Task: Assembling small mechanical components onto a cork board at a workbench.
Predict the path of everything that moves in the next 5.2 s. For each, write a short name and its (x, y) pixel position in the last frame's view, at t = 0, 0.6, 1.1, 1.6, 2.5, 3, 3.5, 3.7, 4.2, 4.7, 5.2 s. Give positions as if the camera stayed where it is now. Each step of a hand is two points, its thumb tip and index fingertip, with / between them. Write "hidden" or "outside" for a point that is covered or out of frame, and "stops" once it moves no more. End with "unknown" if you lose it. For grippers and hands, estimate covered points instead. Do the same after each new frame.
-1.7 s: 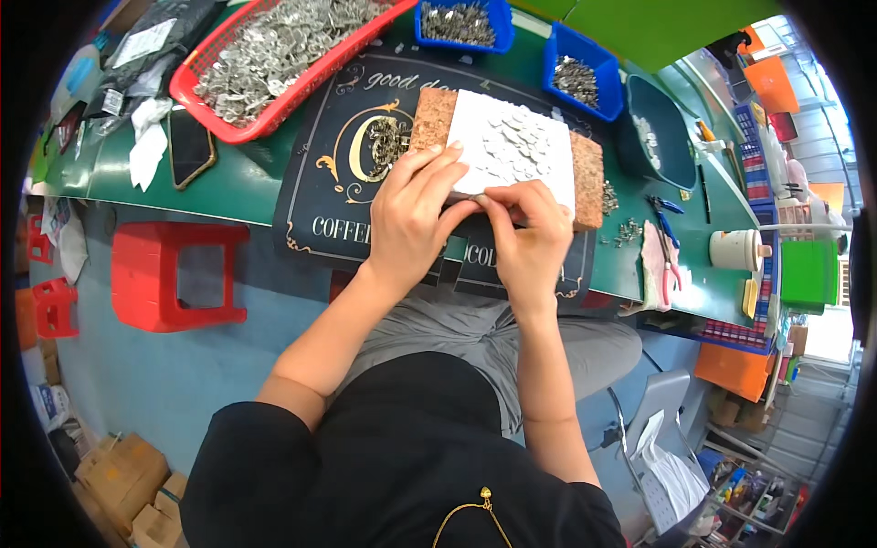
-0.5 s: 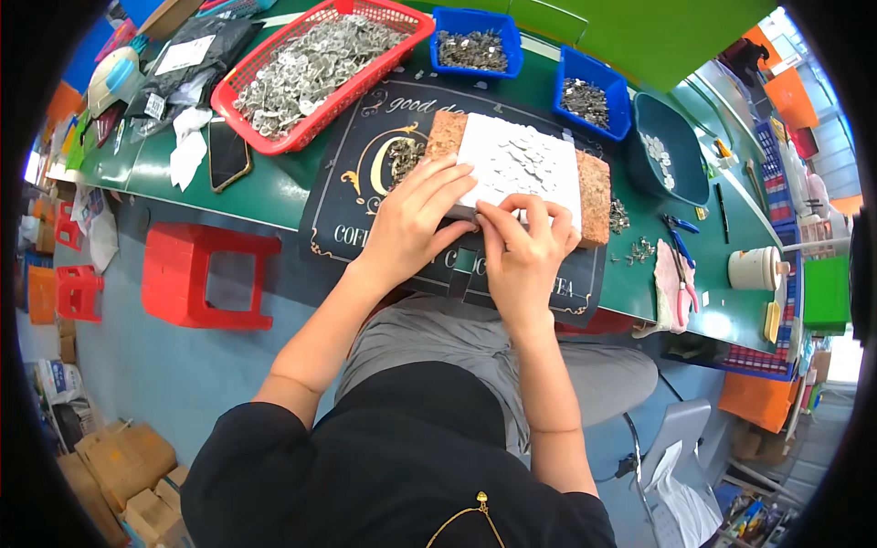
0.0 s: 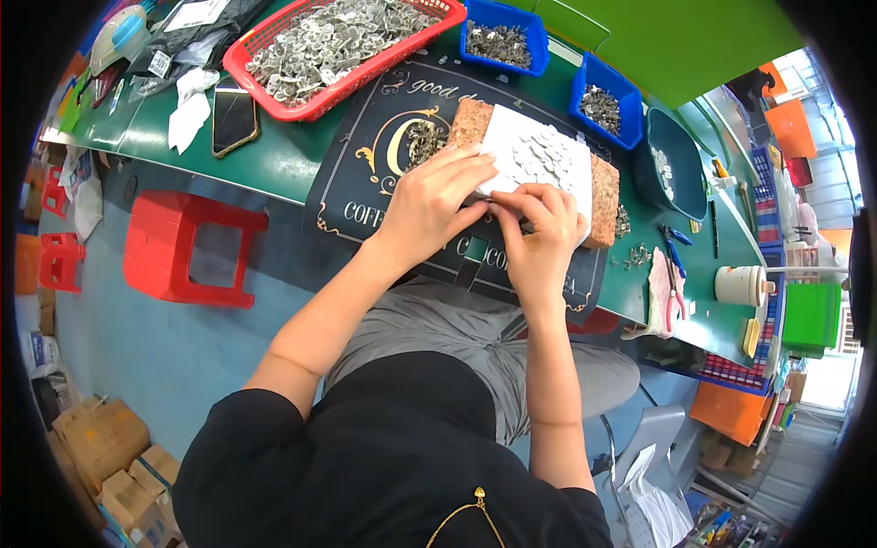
small silver metal clip: (485, 199) (486, 208) (494, 244) (492, 231) (490, 211) (487, 195) hidden hidden hidden hidden hidden
tiny metal fitting: hidden hidden (370, 164) (487, 227) hidden hidden hidden hidden hidden hidden hidden
small silver metal clip: hidden hidden hidden hidden hidden hidden hidden (615, 258) (605, 270) (591, 278) (547, 270)
small flat white piece: hidden hidden hidden hidden hidden hidden hidden hidden hidden (485, 171) (546, 261)
left hand: (480, 205)/(491, 168) (444, 177)/(446, 146) (367, 161)/(366, 155) (474, 233)/(480, 224) (478, 211)/(484, 173) (478, 193)/(484, 163) (435, 185)/(436, 174) (313, 47)/(305, 38) (493, 179)/(495, 165) (484, 177)/(480, 165) (532, 261)/(544, 250)
right hand: (497, 208)/(499, 198) (496, 217)/(501, 205) (499, 254)/(505, 250) (496, 240)/(496, 234) (501, 221)/(507, 214) (500, 201)/(504, 193) (518, 255)/(525, 241) (613, 272)/(618, 261) (604, 274)/(609, 275) (587, 284)/(596, 271) (551, 278)/(554, 253)

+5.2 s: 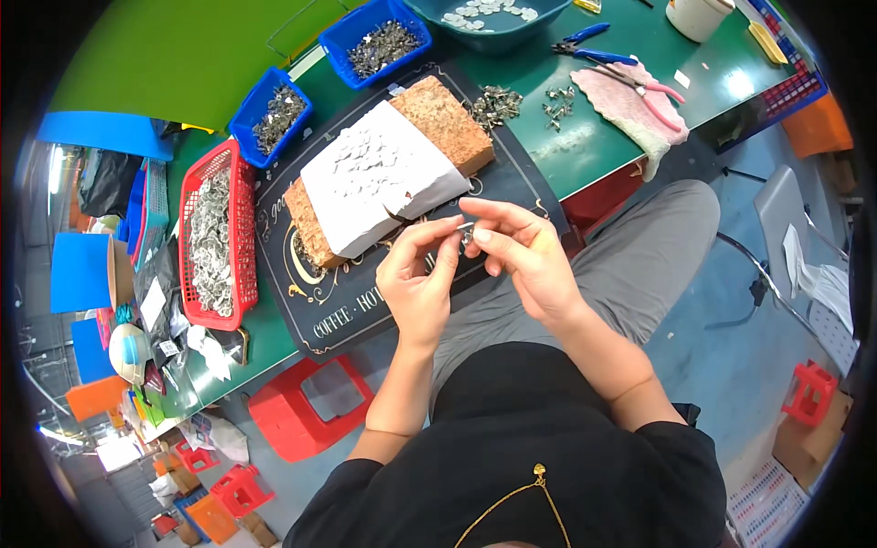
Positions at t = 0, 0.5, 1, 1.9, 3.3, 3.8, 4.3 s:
small silver metal clip: (467, 234) (469, 233) (472, 236) (431, 263) (382, 218) (410, 265) (401, 265)
left hand: (454, 237)/(451, 220) (463, 248)/(457, 229) (463, 252)/(454, 239) (430, 276)/(415, 266) (386, 222)/(360, 205) (335, 271)/(321, 269) (345, 281)/(337, 271)
right hand: (477, 238)/(461, 212) (476, 231)/(467, 210) (473, 249)/(469, 218) (440, 266)/(440, 256) (397, 210)/(391, 205) (426, 265)/(420, 255) (421, 264)/(408, 254)

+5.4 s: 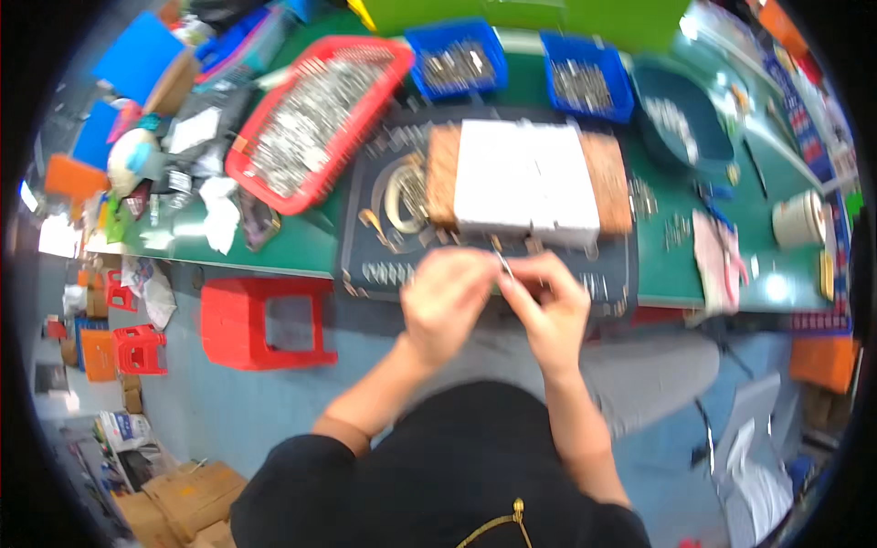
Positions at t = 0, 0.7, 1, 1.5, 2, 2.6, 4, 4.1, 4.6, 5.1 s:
small silver metal clip: (503, 263) (493, 235) (498, 234) (501, 225) (506, 228) (498, 236) (494, 226) hidden hidden hidden
left hand: (485, 275)/(491, 263) (486, 242)/(481, 205) (491, 242)/(484, 211) (492, 227)/(488, 205) (500, 240)/(491, 214) (489, 246)/(483, 235) (490, 235)/(487, 222) (474, 226)/(469, 211) (340, 161)/(331, 141) (399, 200)/(385, 175)
right hand: (503, 281)/(507, 271) (510, 243)/(508, 231) (512, 244)/(510, 229) (515, 231)/(515, 222) (520, 235)/(523, 226) (509, 242)/(514, 233) (505, 230)/(507, 221) (527, 238)/(524, 221) (666, 252)/(671, 241) (652, 254)/(664, 246)

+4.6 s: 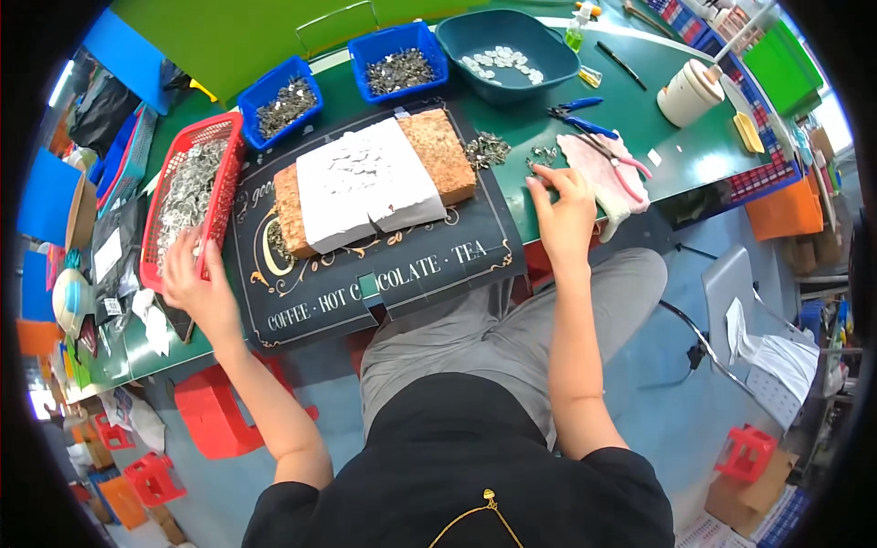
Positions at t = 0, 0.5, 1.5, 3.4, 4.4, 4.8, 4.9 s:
small silver metal clip: (530, 163) (523, 181) (437, 207) (389, 246) (375, 265) (367, 242) (363, 235)
small flat white piece: hidden hidden (332, 184) (386, 242) hidden hidden hidden
left hand: (208, 241)/(195, 227) (266, 252)/(247, 236) (334, 195)/(323, 182) (381, 261)/(381, 228) (373, 269)/(363, 260) (357, 252)/(345, 227) (358, 244)/(343, 216)
right hand: (538, 182)/(539, 168) (522, 190)/(531, 177) (448, 206)/(438, 195) (400, 249)/(394, 225) (378, 272)/(379, 258) (377, 243)/(377, 237) (374, 236)/(371, 232)

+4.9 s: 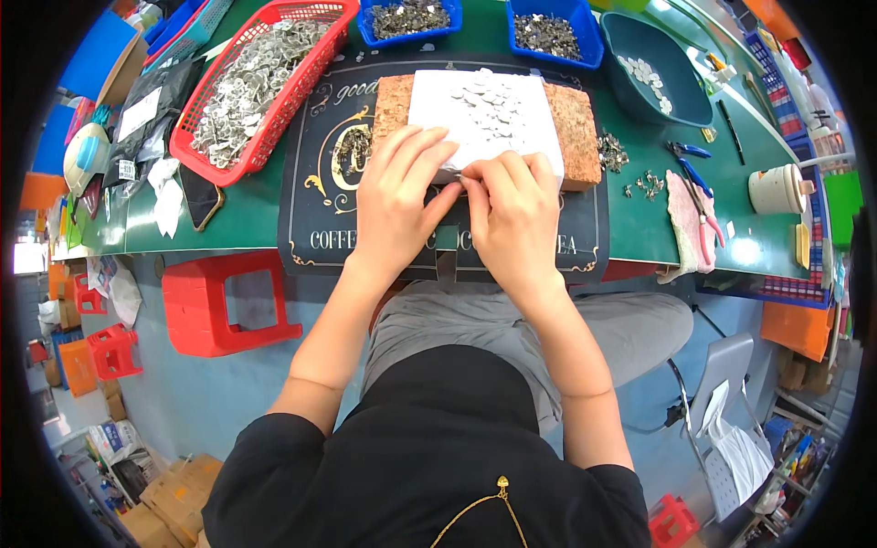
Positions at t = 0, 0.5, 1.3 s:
small silver metal clip: (460, 177) (458, 166) (453, 211)
left hand: (447, 184)/(448, 149) (444, 172)/(441, 143) (339, 181)/(338, 172)
right hand: (473, 183)/(473, 178) (475, 167)/(475, 162) (463, 226)/(469, 222)

